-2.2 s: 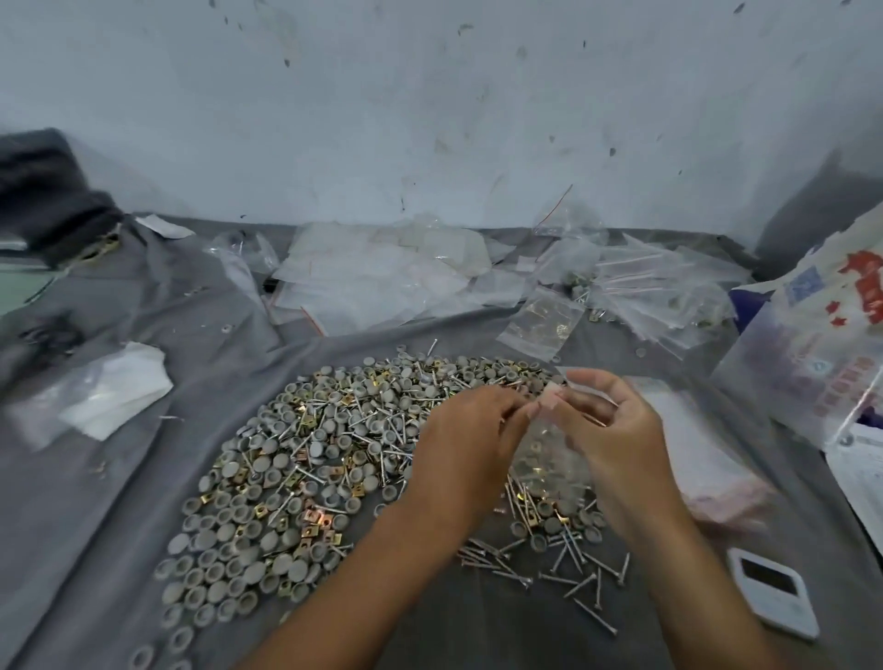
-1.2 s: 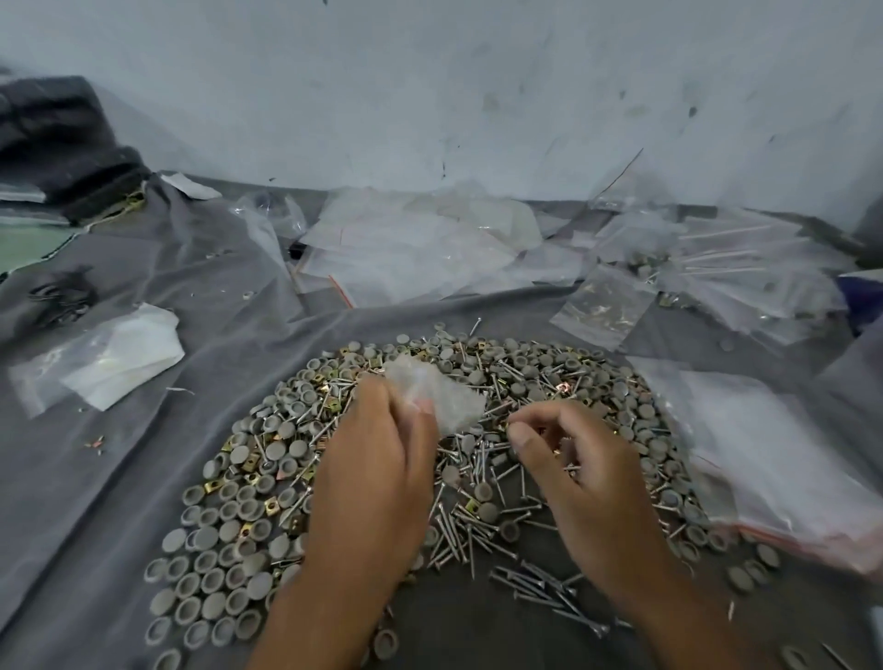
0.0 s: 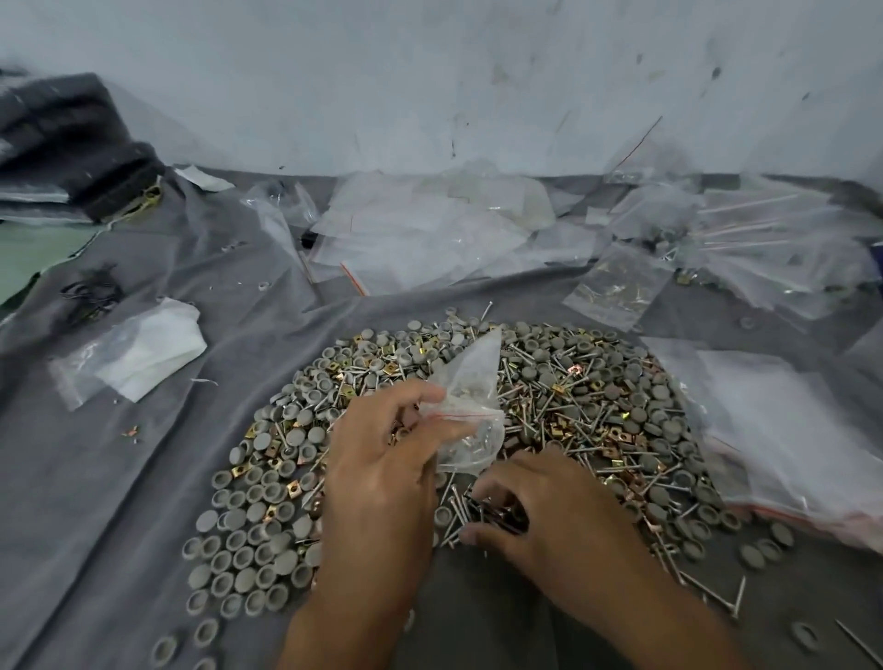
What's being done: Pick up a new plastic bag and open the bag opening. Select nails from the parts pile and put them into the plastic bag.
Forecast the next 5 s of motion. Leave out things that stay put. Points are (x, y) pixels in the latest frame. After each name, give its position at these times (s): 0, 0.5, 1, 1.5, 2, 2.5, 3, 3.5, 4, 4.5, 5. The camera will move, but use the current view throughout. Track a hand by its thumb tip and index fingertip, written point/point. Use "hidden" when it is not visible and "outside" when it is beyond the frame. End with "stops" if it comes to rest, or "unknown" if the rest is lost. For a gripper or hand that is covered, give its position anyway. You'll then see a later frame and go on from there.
small clear zip bag: (469, 403) (451, 388) (456, 405) (484, 402) (467, 387) (466, 398) (470, 402) (483, 418) (463, 430) (406, 450) (417, 448)
left hand: (436, 428)/(458, 422) (421, 440)/(435, 387) (439, 448)/(445, 406) (462, 474)/(475, 406) (439, 477)/(472, 399) (428, 472)/(459, 395) (464, 476)/(482, 416) (495, 479)/(495, 412) (473, 470)/(465, 406) (441, 517)/(471, 431) (469, 498)/(478, 431)
right hand: (453, 536)/(476, 495) (483, 497)/(481, 496) (480, 537)/(475, 528) (520, 490)/(515, 480) (491, 526)/(473, 493) (467, 544)/(473, 492) (478, 532)/(481, 517) (507, 453)/(497, 445) (492, 458)/(492, 437) (478, 532)/(490, 527) (489, 523)/(495, 513)

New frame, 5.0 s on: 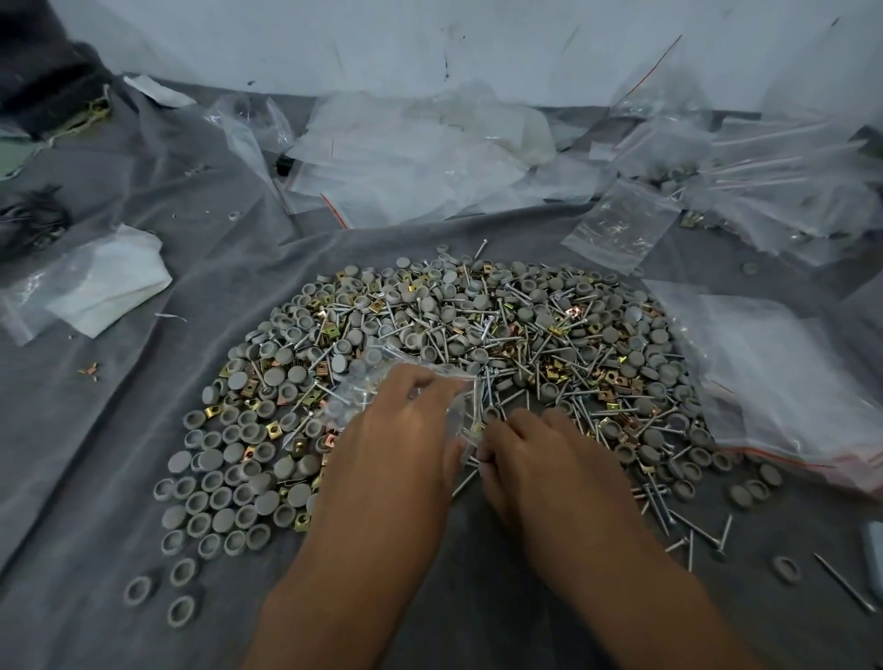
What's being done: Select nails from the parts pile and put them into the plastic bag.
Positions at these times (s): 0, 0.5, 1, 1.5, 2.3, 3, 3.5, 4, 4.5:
small clear zip bag: (407, 387) (406, 383) (408, 385) (430, 392) (432, 390) (449, 402) (456, 398) (455, 399) (461, 403)
steel nail: hidden hidden hidden hidden (531, 454) (477, 400) hidden hidden hidden
left hand: (462, 438)/(474, 370) (473, 432)/(475, 365) (484, 438)/(486, 369) (483, 435)/(473, 366) (488, 437)/(476, 365) (476, 432)/(473, 369) (479, 434)/(468, 362) (477, 436)/(466, 364) (484, 439)/(473, 368)
right hand: (481, 464)/(487, 454) (463, 463)/(470, 451) (483, 415)/(470, 408) (517, 504)/(526, 463) (531, 448)/(530, 452) (471, 413)/(472, 392) (523, 384)/(534, 336) (580, 383)/(578, 351) (585, 344)/(569, 336)

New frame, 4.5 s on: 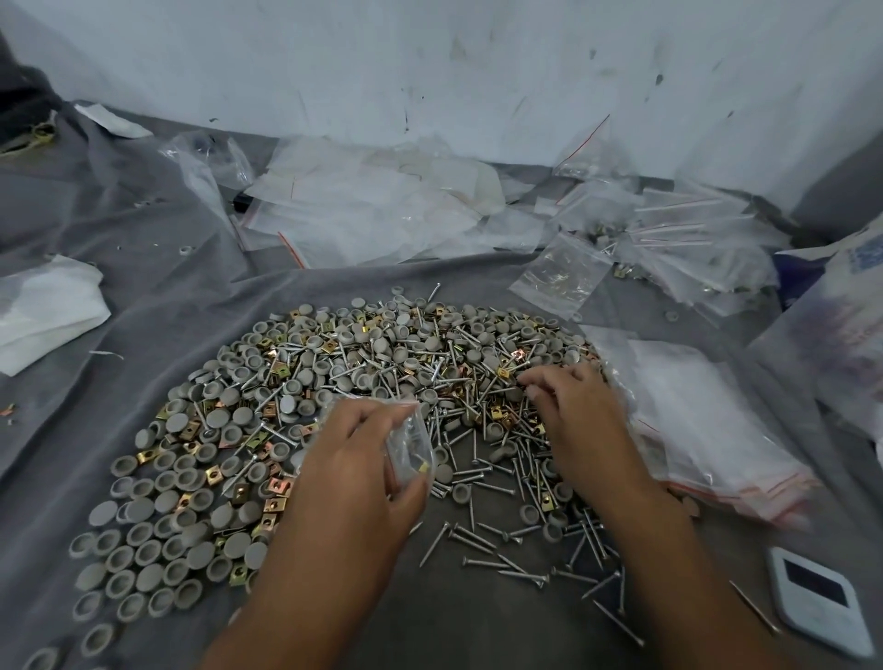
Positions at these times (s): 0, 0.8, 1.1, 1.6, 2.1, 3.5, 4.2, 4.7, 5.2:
grey plastic cap: hidden hidden hidden hidden hidden hidden (479, 350) (511, 346) hidden
right hand: (528, 385)/(513, 377) (411, 478)/(419, 455) (427, 452)/(407, 439) (541, 373)/(533, 357) (526, 386)/(539, 365) (480, 361)/(476, 356) (471, 352)/(474, 347) (504, 343)/(509, 335) (406, 455)/(406, 439)

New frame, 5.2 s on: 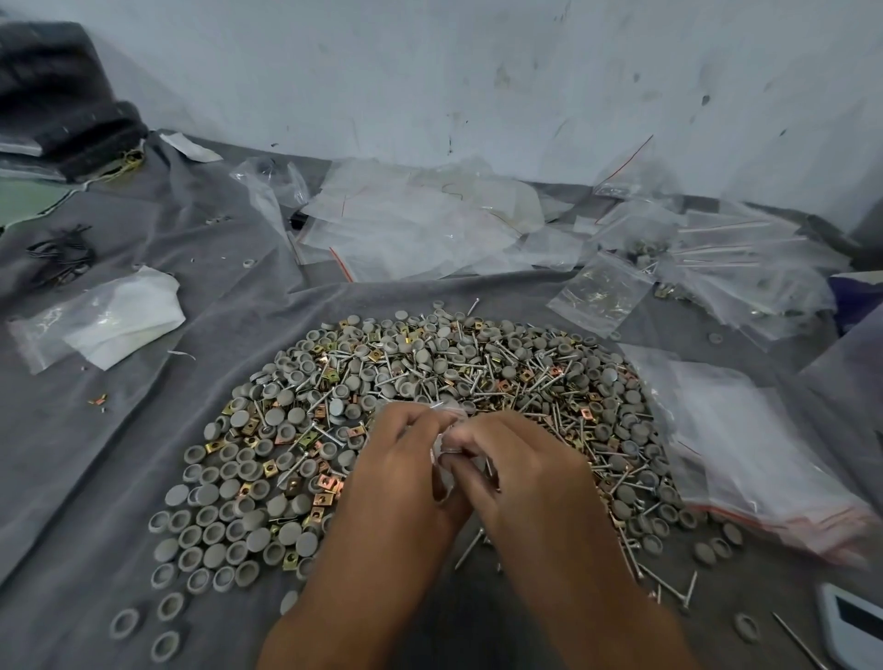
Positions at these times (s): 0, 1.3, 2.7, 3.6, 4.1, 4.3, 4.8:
small clear zip bag: (444, 449) (419, 431) (441, 442) (447, 444) stops
small brass bracket: hidden hidden hidden (529, 428) (530, 429) (524, 430) (502, 409)
left hand: (466, 487)/(472, 425) (439, 461)/(427, 393) (459, 475)/(454, 402) (472, 473)/(461, 396) (472, 475)/(466, 403) stops
right hand: (447, 459)/(449, 444) (459, 490)/(456, 471) (541, 429)/(541, 412) (531, 423)/(538, 428) (523, 434)/(534, 432) (517, 437)/(528, 432) (498, 418)/(513, 412)

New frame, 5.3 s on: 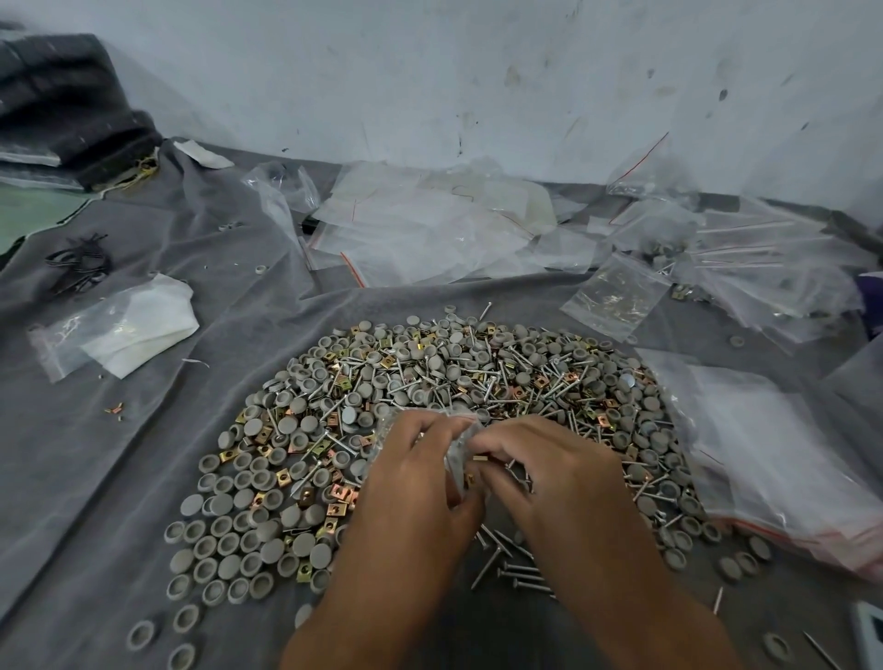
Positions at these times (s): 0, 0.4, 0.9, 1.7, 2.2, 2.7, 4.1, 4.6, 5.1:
right hand: (476, 472)/(466, 449) (540, 417)/(538, 402) (546, 469)/(535, 441) (507, 446)/(515, 428) (530, 428)/(516, 409) (461, 474)/(468, 443) unknown

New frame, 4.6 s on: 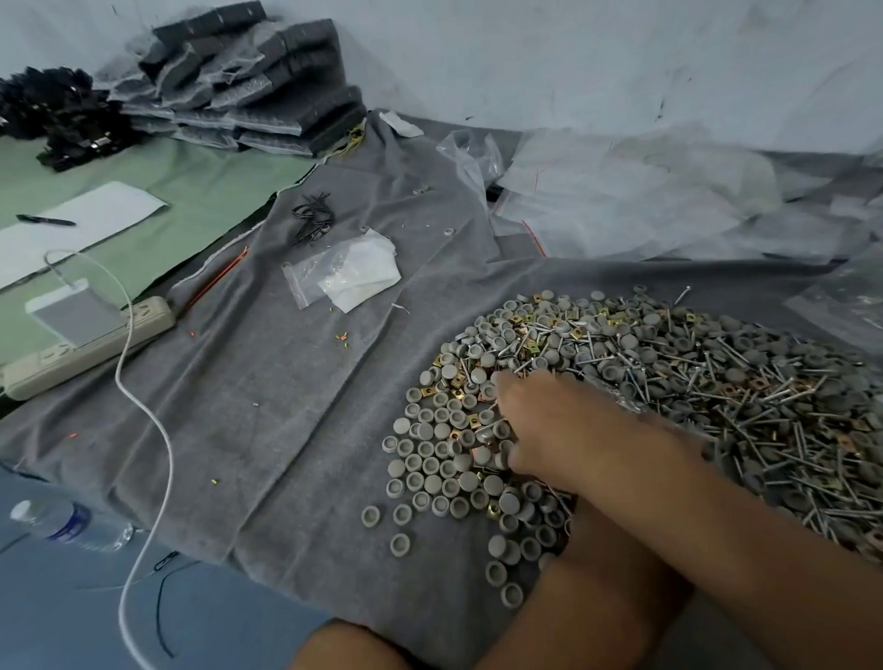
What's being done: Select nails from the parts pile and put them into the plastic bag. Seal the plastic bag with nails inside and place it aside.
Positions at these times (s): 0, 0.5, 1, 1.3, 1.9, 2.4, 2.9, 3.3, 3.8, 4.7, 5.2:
small clear zip bag: hidden hidden (664, 423) (669, 425) (706, 414) (735, 411) (700, 413) (701, 441) (694, 433) (705, 424) (715, 419)

